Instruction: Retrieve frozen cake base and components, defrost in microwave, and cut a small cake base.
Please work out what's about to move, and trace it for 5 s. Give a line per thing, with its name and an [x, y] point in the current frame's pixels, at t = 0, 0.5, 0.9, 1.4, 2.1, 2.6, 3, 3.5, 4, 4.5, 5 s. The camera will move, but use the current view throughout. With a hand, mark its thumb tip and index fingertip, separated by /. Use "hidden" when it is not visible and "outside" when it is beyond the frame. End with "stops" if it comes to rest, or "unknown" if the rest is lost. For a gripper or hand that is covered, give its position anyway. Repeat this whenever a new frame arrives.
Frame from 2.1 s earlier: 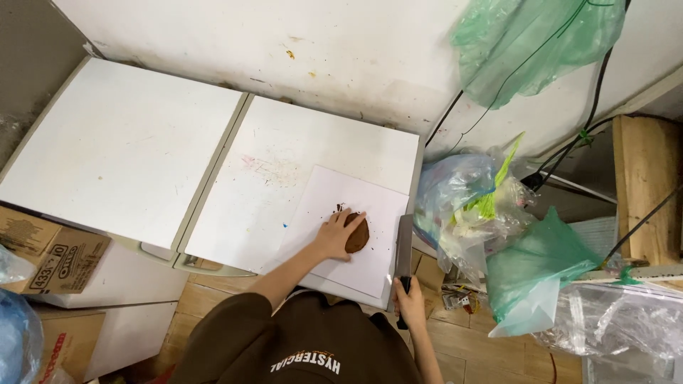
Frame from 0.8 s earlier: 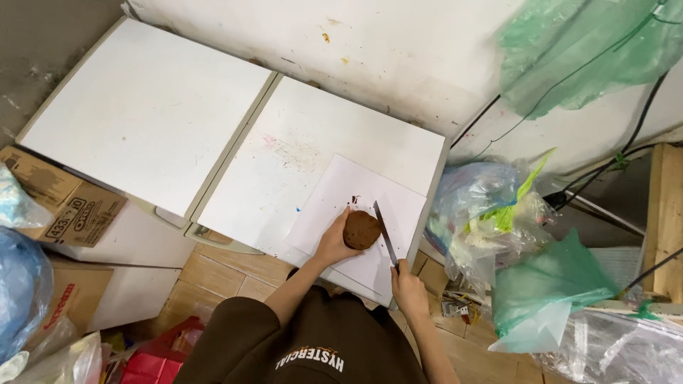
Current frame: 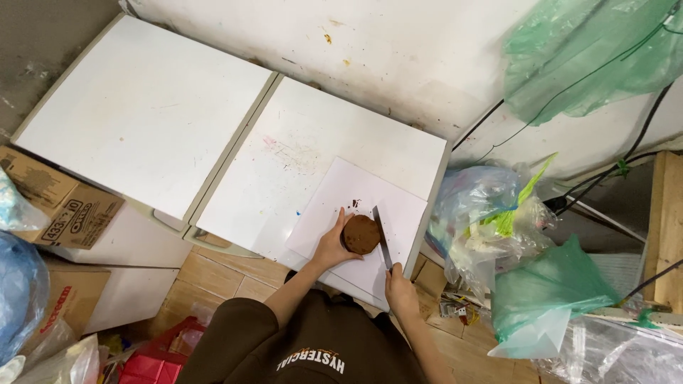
black-handled knife: [384, 243] [380, 240] [384, 240] [382, 244] [377, 245] [384, 246] [375, 239] [373, 235] [380, 229] [387, 246] [369, 241]
left hand: [365, 260]/[339, 204] [365, 258]/[342, 206] [371, 260]/[349, 211] [366, 258]/[360, 218] [364, 260]/[360, 221] [352, 263]/[362, 221] [357, 271]/[348, 214] [356, 265]/[350, 218] [347, 265]/[340, 208] [349, 265]/[367, 220] [359, 258]/[349, 213]
right hand: [387, 272]/[395, 272] [383, 268]/[391, 268] [385, 268]/[393, 266] [382, 275]/[391, 273] [374, 273]/[381, 275] [382, 273]/[389, 274] [381, 269]/[389, 268] [379, 263]/[387, 263] [381, 255]/[387, 257] [388, 278]/[393, 269] [373, 276]/[379, 264]

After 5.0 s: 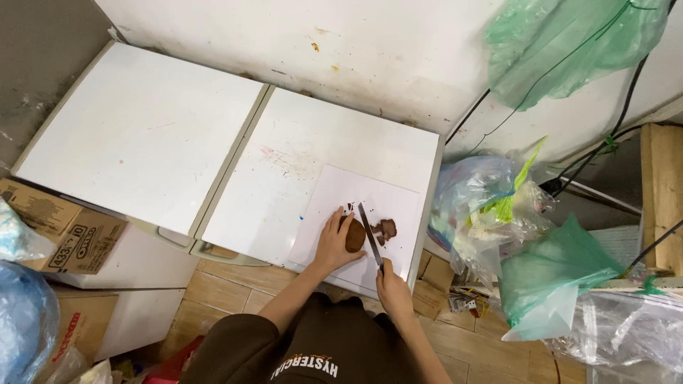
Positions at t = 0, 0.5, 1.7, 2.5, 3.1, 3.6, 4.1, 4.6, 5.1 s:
round chocolate cake base: [354, 236] [353, 233] [345, 230] [353, 237] [354, 236] [350, 238] [349, 232] [345, 225] [343, 227]
left hand: [364, 255]/[350, 212] [361, 250]/[350, 212] [342, 256]/[337, 205] [354, 261]/[350, 214] [354, 258]/[350, 215] [343, 267]/[330, 209] [354, 254]/[349, 214] [353, 243]/[334, 205] [352, 246]/[334, 209]
right hand: [379, 272]/[384, 260] [373, 268]/[378, 260] [376, 267]/[382, 255] [373, 269]/[379, 255] [373, 262]/[377, 250] [390, 273]/[395, 262] [379, 281]/[383, 269] [369, 272]/[373, 264] [364, 269]/[369, 255]

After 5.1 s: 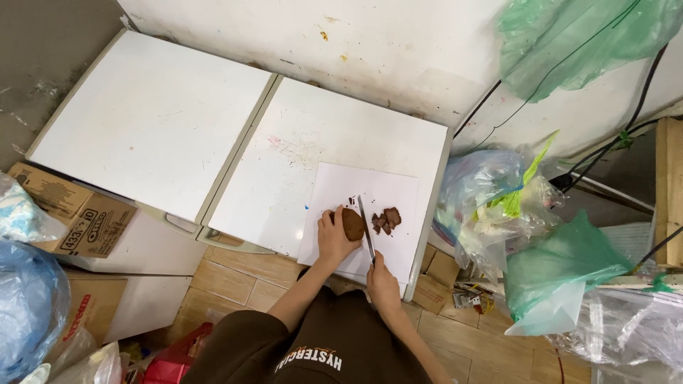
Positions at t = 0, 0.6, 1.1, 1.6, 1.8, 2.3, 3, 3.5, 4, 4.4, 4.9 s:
black-handled knife: [367, 231] [366, 229] [364, 223] [366, 226] [365, 224] [365, 218] [389, 217] [388, 238] [383, 253] [387, 242] [389, 237]
left hand: [360, 242]/[342, 205] [359, 244]/[340, 206] [357, 243]/[339, 205] [355, 249]/[344, 205] [354, 247]/[346, 206] [357, 252]/[343, 205] [338, 251]/[323, 200] [367, 243]/[333, 204] [350, 247]/[348, 197] [357, 264]/[343, 202] [349, 255]/[359, 206]
right hand: [372, 266]/[377, 252] [368, 265]/[374, 252] [367, 257]/[371, 244] [368, 260]/[373, 248] [367, 259]/[371, 246] [373, 253]/[378, 239] [391, 251]/[395, 240] [390, 270]/[392, 259] [391, 280]/[393, 269] [398, 272]/[399, 263] [398, 268]/[400, 258]

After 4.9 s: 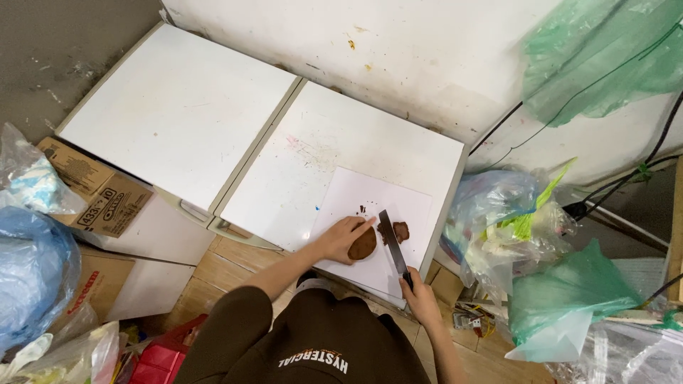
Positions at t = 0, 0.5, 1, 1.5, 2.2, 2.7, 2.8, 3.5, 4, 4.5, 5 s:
black-handled knife: [395, 247] [390, 247] [380, 246] [373, 231] [369, 227] [372, 227] [371, 228] [365, 226] [381, 232] [376, 236] [371, 235]
left hand: [353, 260]/[369, 213] [359, 273]/[352, 214] [370, 260]/[359, 222] stops
right hand: [401, 279]/[404, 269] [395, 278]/[397, 268] [390, 279]/[394, 267] [384, 262]/[387, 251] [379, 258]/[382, 248] [391, 251]/[392, 242] [391, 251]/[391, 242] [383, 249]/[384, 240] [382, 266]/[386, 256] [374, 271]/[378, 260] [372, 267]/[376, 259]

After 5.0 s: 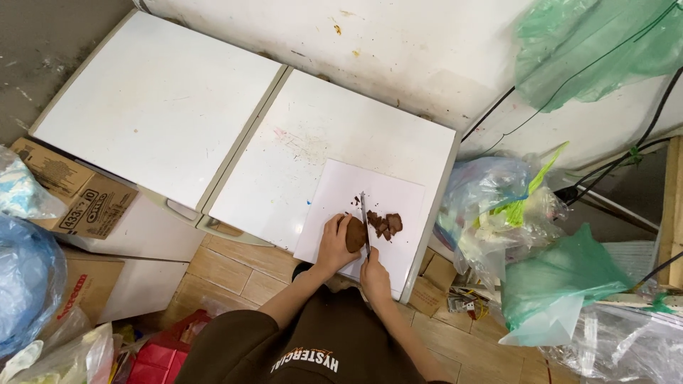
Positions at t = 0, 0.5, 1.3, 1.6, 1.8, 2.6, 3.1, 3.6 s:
round chocolate cake base: [354, 235] [355, 235] [350, 233] [346, 221] [342, 216] [332, 221] stops
black-handled knife: [365, 227] [374, 219] [383, 228] [393, 227] [396, 230] [380, 212] [412, 242] [405, 237]
left hand: [359, 252]/[349, 214] [359, 252]/[350, 215] [350, 259]/[343, 207] [348, 243]/[341, 194] [353, 240]/[340, 186] [367, 227]/[403, 222] [368, 202]/[367, 200] [371, 214]/[401, 213]
right hand: [367, 260]/[370, 251] [380, 256]/[383, 243] [394, 263]/[397, 251] [399, 261]/[402, 250] [400, 254]/[396, 254] [391, 254]/[412, 226] [417, 283]/[425, 264] [421, 266]/[407, 262]

